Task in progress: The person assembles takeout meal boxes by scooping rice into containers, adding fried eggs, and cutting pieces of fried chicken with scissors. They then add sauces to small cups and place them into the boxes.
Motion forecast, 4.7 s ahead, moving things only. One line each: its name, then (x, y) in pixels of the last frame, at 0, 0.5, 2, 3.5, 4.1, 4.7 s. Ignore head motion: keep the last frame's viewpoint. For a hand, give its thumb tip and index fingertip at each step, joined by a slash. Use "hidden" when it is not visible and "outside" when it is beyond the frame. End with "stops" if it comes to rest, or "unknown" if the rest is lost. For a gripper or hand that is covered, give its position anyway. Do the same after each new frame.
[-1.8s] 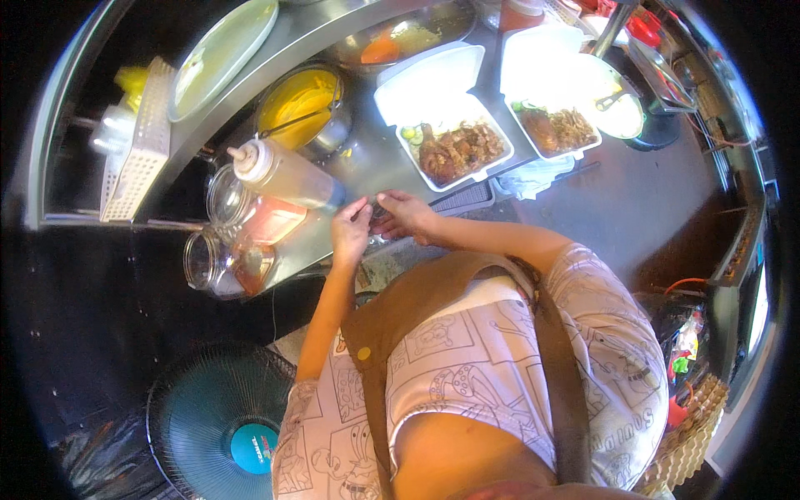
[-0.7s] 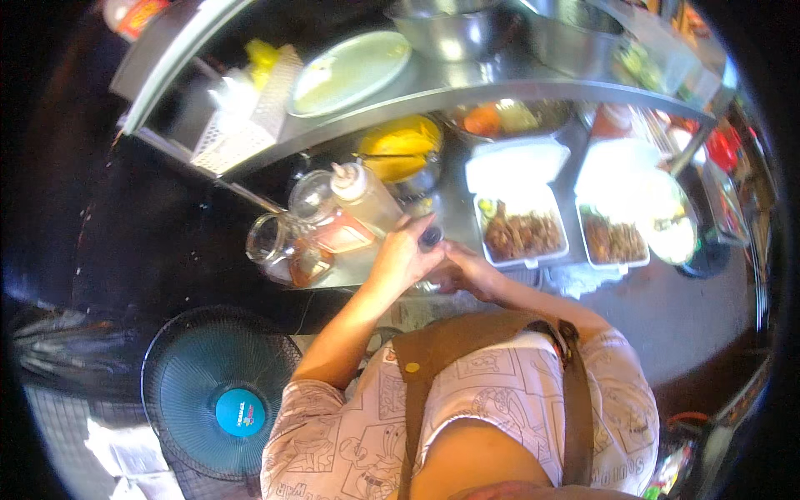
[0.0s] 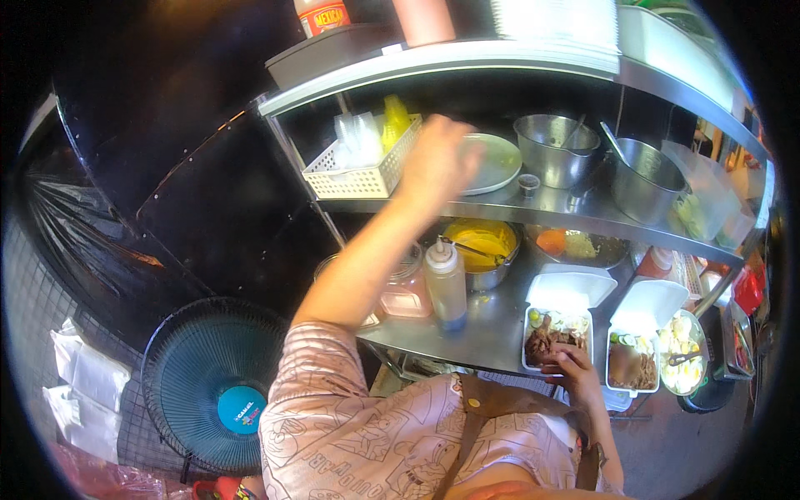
white foam takeout box: (561, 322) (561, 322) (567, 336) (576, 334) (553, 336) (639, 333)
white foam takeout box: (638, 344) (638, 344) (638, 344) (631, 352) (625, 370) (625, 370)
left hand: (471, 146)/(464, 131) (365, 112)/(351, 96) (546, 341)/(572, 322) (599, 379)/(629, 365) (525, 311)/(514, 316) (624, 313)/(616, 314)
right hand: (560, 354)/(553, 347) (537, 332)/(533, 325) (556, 378)/(551, 372) (622, 384)/(619, 382) (578, 329)/(581, 328) (664, 327)/(662, 326)

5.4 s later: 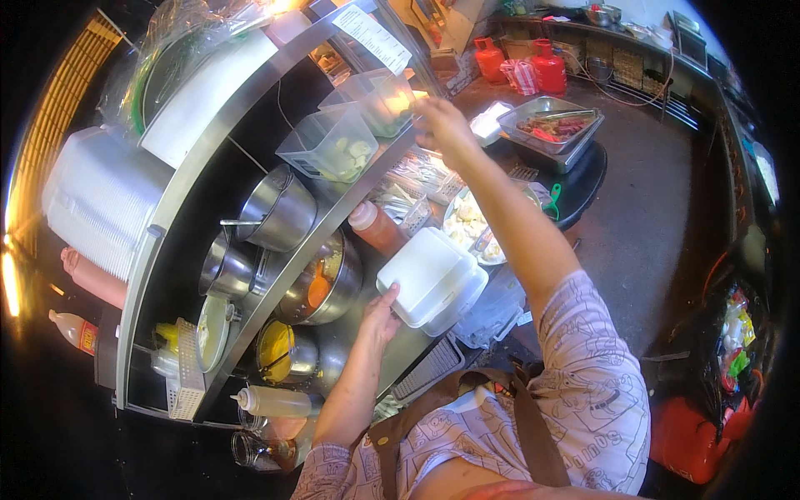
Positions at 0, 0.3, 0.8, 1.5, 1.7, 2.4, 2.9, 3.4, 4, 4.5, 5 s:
small plastic cup for dark sauce: hidden hidden hidden hidden hidden (147, 355) (299, 405) (333, 366) stops
squeeze bottle of dark sauce: (278, 403) (278, 403) (278, 403) (278, 403) (278, 403) (278, 403) (278, 403) (277, 380) (252, 365) (236, 355) (231, 358)
left hand: (396, 283)/(400, 287) (394, 284)/(400, 288) (389, 306)/(389, 303) (168, 368)/(166, 365) (159, 351)/(155, 357) (151, 355)/(142, 356) (275, 416)/(243, 404) (297, 378)/(257, 380) (264, 369)/(270, 346) (259, 361)/(265, 343) (254, 365)/(258, 344)
right hand: (415, 105)/(420, 103) (392, 68)/(409, 65) (402, 90)/(405, 79) (302, 376)/(281, 359) (305, 398)/(283, 377) (283, 400)/(261, 383) (319, 403)/(294, 385) (341, 372)/(338, 353) (348, 363)/(346, 347) stops

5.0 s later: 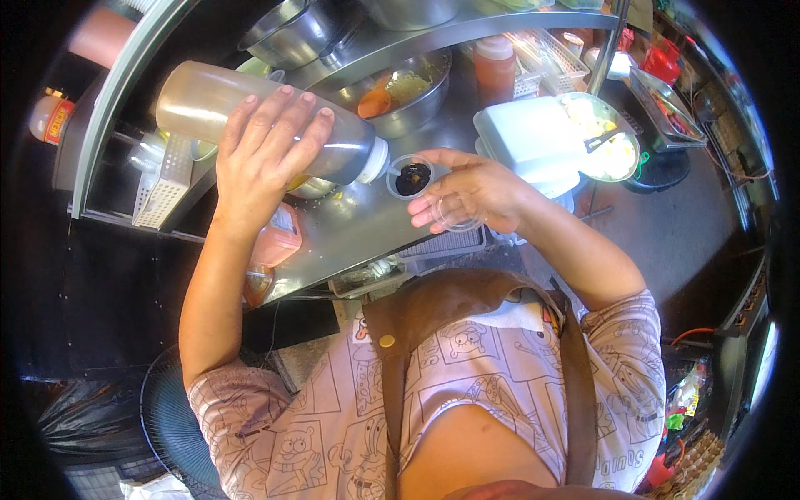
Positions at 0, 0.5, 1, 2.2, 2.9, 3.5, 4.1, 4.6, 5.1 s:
small plastic cup for dark sauce: (410, 177) (411, 177) (429, 171) (447, 204) (444, 207) (520, 132) (558, 129) (528, 121) (528, 121)
small plastic cup for red sauce: hidden hidden hidden hidden hidden hidden hidden (253, 149) (551, 188)
squeeze bottle of dark sauce: (271, 124) (269, 134) (358, 165) (354, 157) stops
left hand: (302, 143)/(326, 113) (295, 149)/(317, 118) (358, 182)/(329, 146) (434, 203)/(432, 189) (446, 193)/(443, 194) (205, 149)/(208, 141) (150, 128)/(134, 133) (262, 165)/(240, 136) (483, 101)/(449, 75)
right hand: (433, 186)/(418, 165) (433, 186)/(419, 165) (451, 182)/(439, 159) (454, 201)/(452, 197) (452, 199)/(453, 194) (532, 130)/(527, 124) (563, 125)/(572, 125) (446, 157)/(431, 113) (550, 225)/(571, 171)

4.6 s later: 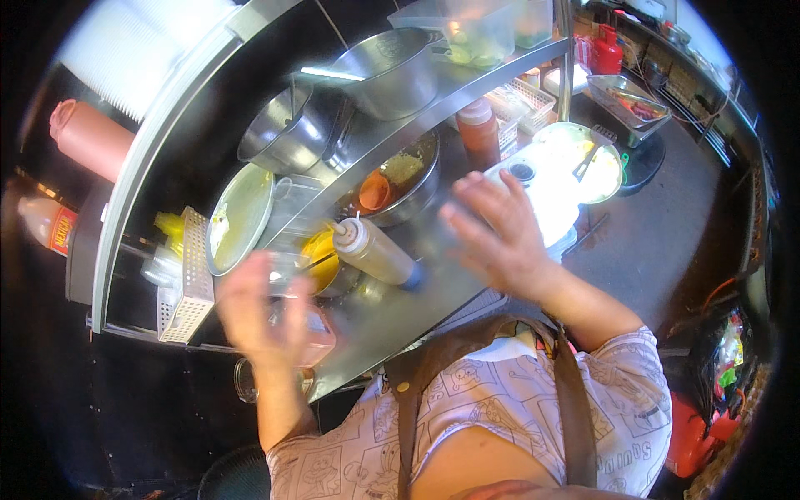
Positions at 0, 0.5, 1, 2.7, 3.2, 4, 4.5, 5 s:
small plastic cup for red sauce: (286, 271) (559, 233) (597, 252) (517, 231) (521, 223) (522, 221) (473, 272) (470, 278)
squeeze bottle of red sauce: (479, 134) (479, 134) (459, 140) (436, 158) (419, 172) (418, 193) (417, 228) (419, 230)
left hand: (298, 285)/(271, 261) (474, 168)/(435, 149) (479, 156)/(442, 132) (467, 205)/(511, 176) (453, 200)/(486, 170) (450, 214)/(400, 186) (445, 246)/(392, 226) (463, 288)/(459, 274)
right hand: (467, 241)/(450, 208) (567, 267)/(571, 211) (606, 276)/(605, 235) (538, 238)/(514, 215) (541, 240)/(519, 210) (545, 242)/(521, 208) (480, 284)/(475, 262) (475, 277)/(467, 272)

